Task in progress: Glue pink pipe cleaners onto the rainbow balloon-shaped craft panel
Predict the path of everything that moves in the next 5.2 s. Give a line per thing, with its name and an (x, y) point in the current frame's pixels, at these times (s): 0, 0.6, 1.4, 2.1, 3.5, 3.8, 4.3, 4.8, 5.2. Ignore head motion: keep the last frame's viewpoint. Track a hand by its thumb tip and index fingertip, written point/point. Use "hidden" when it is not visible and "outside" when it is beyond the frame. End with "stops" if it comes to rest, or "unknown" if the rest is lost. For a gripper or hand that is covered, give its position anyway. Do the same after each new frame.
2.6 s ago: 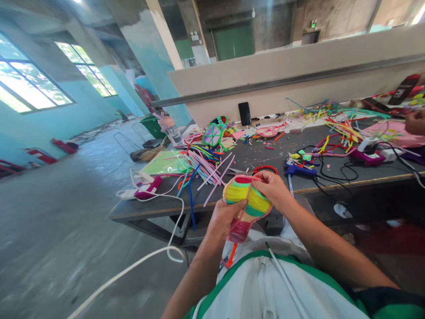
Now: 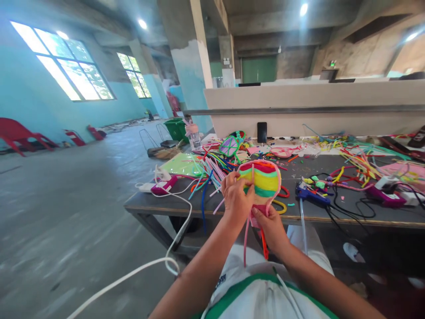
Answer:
rainbow balloon-shaped craft panel: (260, 184) (265, 185) (263, 187) (256, 190) (258, 194) (258, 195) (258, 200) stops
pink pipe cleaner: (249, 215) (249, 218) (255, 217) (251, 217) (251, 225) (250, 222) (248, 228) (248, 230) (248, 232)
left hand: (251, 186)/(251, 184) (253, 185)/(255, 189) (250, 178)/(240, 167) (257, 195)/(255, 182) (264, 198)/(258, 183) (264, 198)/(259, 185) (261, 203)/(257, 186) (262, 203)/(259, 188) (263, 206)/(262, 191)
right hand: (253, 209)/(252, 202) (254, 212)/(252, 207) (257, 210)/(254, 205) (251, 211)/(248, 208) (268, 172)/(268, 172) (266, 172)/(271, 168) (267, 177)/(264, 176) (267, 178)/(266, 179) (267, 177)/(266, 178)

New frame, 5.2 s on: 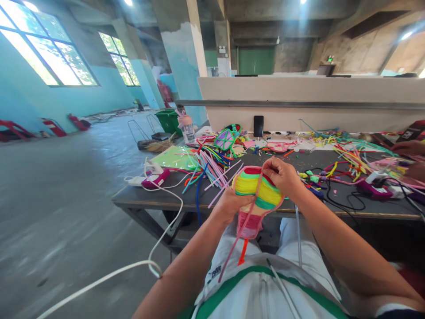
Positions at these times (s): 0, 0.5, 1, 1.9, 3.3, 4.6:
rainbow balloon-shaped craft panel: (256, 196) (256, 197) (255, 194) (252, 197) (251, 205) (305, 164)
pink pipe cleaner: (244, 225) (244, 222) (246, 223) (245, 223) (245, 224) (293, 183)
left hand: (260, 199)/(258, 185) (260, 202)/(257, 188) (243, 185)/(246, 179) (254, 203)/(252, 193) (252, 207)/(251, 199) (253, 182)/(257, 183)
right hand: (264, 171)/(263, 172) (260, 172)/(261, 172) (261, 170)/(261, 172) (258, 174)/(258, 175) (259, 182)/(257, 182) (315, 150)/(313, 147)

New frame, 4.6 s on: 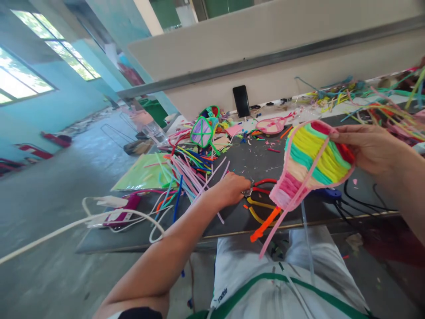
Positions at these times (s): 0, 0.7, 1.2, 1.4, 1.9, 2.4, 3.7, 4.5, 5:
rainbow balloon-shaped craft panel: (312, 163) (251, 189) (256, 154) (257, 167) (251, 191) (251, 195) stops
pink pipe cleaner: (297, 195) (238, 210) (243, 171) (240, 186) (249, 190) stops
scissors with red and yellow handles: (257, 199) (230, 161) stops
left hand: (243, 195)/(248, 193) (237, 177)/(239, 172) (256, 242)/(260, 212) (221, 242)/(231, 224) (249, 205)/(252, 189) (244, 203)/(249, 201) (242, 200)/(249, 199) (243, 199)/(249, 197) (242, 196)/(249, 198)
right hand: (327, 137)/(324, 133) (259, 172)/(258, 169) (272, 142)/(269, 139) (271, 153)/(269, 151) (257, 178)/(257, 179) (274, 180)/(268, 182) (276, 193)/(264, 186) stops

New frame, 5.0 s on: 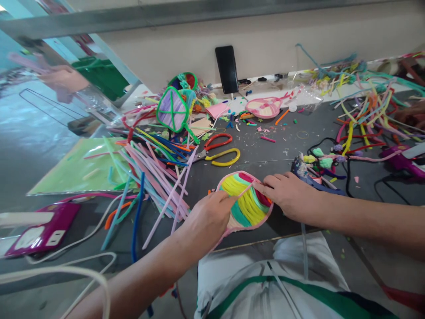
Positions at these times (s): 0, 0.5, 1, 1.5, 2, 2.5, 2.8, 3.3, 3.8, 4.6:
pink pipe cleaner: (241, 193) (239, 195) (214, 216) (216, 222) (217, 222) (214, 224) (212, 227) (215, 224) (232, 206) (233, 204)
left hand: (231, 205)/(239, 204) (229, 210)/(239, 204) (193, 224)/(201, 218) (192, 252)/(203, 239) (193, 249)/(206, 242) (194, 249)/(202, 240) (189, 254)/(201, 246) (200, 252)/(197, 254) (217, 236)/(224, 228) (217, 238)/(220, 234)

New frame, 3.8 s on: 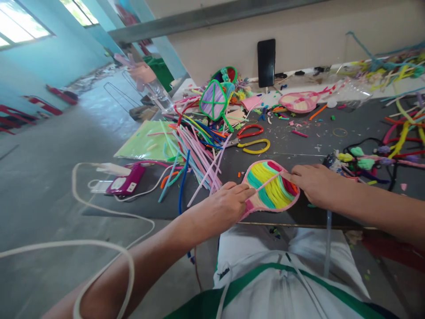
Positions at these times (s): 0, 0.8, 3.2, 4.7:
pink pipe cleaner: (259, 188) (261, 187) (239, 209) (239, 208)
blue hot glue gun: (339, 169) (339, 169) (339, 169) (360, 169)
left hand: (246, 209)/(252, 204) (245, 210)/(247, 209) (268, 187)/(275, 187) (268, 188)/(276, 188)
right hand: (304, 186)/(281, 175) (303, 187)/(283, 178) (370, 164)/(347, 154) (345, 174)/(340, 179)

